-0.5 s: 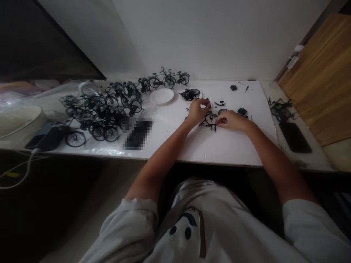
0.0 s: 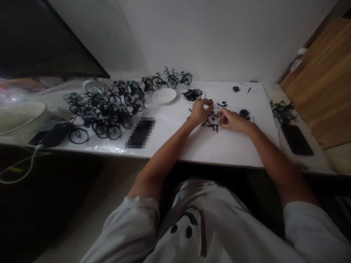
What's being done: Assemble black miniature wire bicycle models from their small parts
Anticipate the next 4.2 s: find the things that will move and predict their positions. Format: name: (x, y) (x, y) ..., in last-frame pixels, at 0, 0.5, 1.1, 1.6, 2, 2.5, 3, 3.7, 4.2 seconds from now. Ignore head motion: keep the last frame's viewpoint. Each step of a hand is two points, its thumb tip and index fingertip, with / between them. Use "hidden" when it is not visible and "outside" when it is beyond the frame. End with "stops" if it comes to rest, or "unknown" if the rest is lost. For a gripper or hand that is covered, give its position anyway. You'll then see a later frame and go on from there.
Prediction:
small black curved bicycle part: (210, 102) (210, 101) (217, 102) stops
left hand: (213, 105)/(212, 105) (213, 105)/(213, 105) (220, 105)/(218, 106) (224, 109)/(221, 109) (223, 109)/(220, 109) (222, 108)/(221, 107) (223, 112)/(222, 107) (219, 108)/(215, 104) (221, 110)/(217, 104)
right hand: (221, 126)/(217, 117) (220, 121)/(218, 115) (221, 106)/(225, 96) (226, 102)/(227, 104) (226, 104)/(226, 106) (225, 106)/(224, 106) unknown

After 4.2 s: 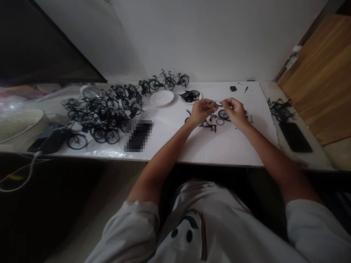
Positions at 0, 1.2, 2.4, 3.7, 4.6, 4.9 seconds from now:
small black curved bicycle part: (216, 103) (216, 105) (217, 105) (216, 107) (204, 99) (203, 101)
left hand: (219, 110)/(215, 105) (221, 111)/(217, 107) (217, 104)/(215, 102) (219, 109)/(213, 101) (207, 99)/(202, 96) (202, 96)/(197, 96)
right hand: (222, 101)/(222, 105) (219, 105)/(222, 105) (217, 106)/(220, 108) (217, 109)/(219, 110) (213, 118)/(216, 118) (213, 118)/(212, 118)

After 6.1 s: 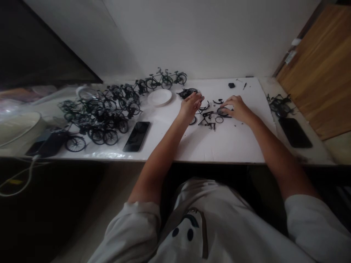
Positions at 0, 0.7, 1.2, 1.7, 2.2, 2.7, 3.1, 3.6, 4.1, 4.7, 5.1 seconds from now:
small black curved bicycle part: (202, 99) (201, 100) (202, 100) (203, 101) (204, 100) (206, 99) (213, 101) stops
left hand: (200, 93)/(196, 93) (200, 94)/(196, 92) (202, 95)/(197, 94) (203, 96)/(198, 95) (203, 96)/(198, 95) (206, 97)/(200, 96) (213, 103)/(208, 99) (215, 102)/(209, 99) (216, 104)/(210, 98) stops
right hand: (220, 109)/(219, 108) (221, 113)/(221, 113) (217, 115)/(219, 115) (218, 115)/(219, 116) (217, 115)/(217, 116) (217, 111)/(216, 111) (218, 102)/(217, 103) stops

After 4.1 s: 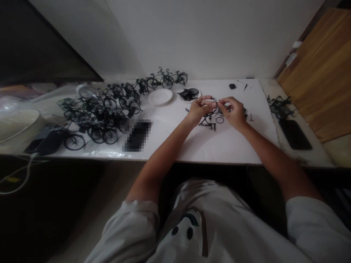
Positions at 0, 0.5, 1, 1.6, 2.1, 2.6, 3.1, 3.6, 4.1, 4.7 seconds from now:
small thin screwdriver: hidden hidden hidden (231, 116) (233, 112) (232, 111) (232, 99) (226, 101) stops
left hand: (216, 104)/(211, 98) (217, 106)/(212, 98) (217, 106)/(212, 98) (219, 105)/(217, 108) (217, 103)/(215, 106) (217, 104)/(215, 107) stops
right hand: (218, 104)/(219, 104) (217, 104)/(217, 105) (216, 104)/(218, 105) (222, 101)/(224, 103) (223, 117)/(227, 115) (223, 115)/(227, 114) (225, 99)/(224, 100) (222, 101)/(220, 102) stops

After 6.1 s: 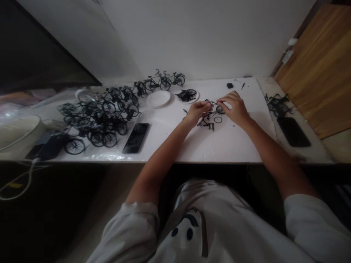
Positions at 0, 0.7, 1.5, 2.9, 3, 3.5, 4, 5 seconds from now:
small thin screwdriver: (222, 102) (222, 101) (222, 102) (222, 102) (222, 102) (222, 103) (220, 104) (215, 104)

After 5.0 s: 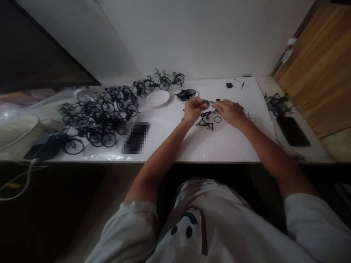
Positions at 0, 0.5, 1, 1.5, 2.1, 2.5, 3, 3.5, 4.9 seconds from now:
left hand: (211, 102)/(204, 104) (204, 102)/(206, 103) (206, 98)/(204, 101) (205, 100)/(206, 102) (207, 100)/(204, 103) (207, 100)/(207, 103) (208, 100)/(204, 102) (208, 100)/(206, 105) (206, 103)/(207, 103)
right hand: (214, 106)/(215, 109) (214, 98)/(213, 110) (213, 105)/(211, 105) (213, 97)/(212, 110) (212, 105)/(211, 111) (213, 98)/(213, 110) (213, 106)/(212, 107) (212, 100)/(213, 112) (214, 100)/(217, 111)

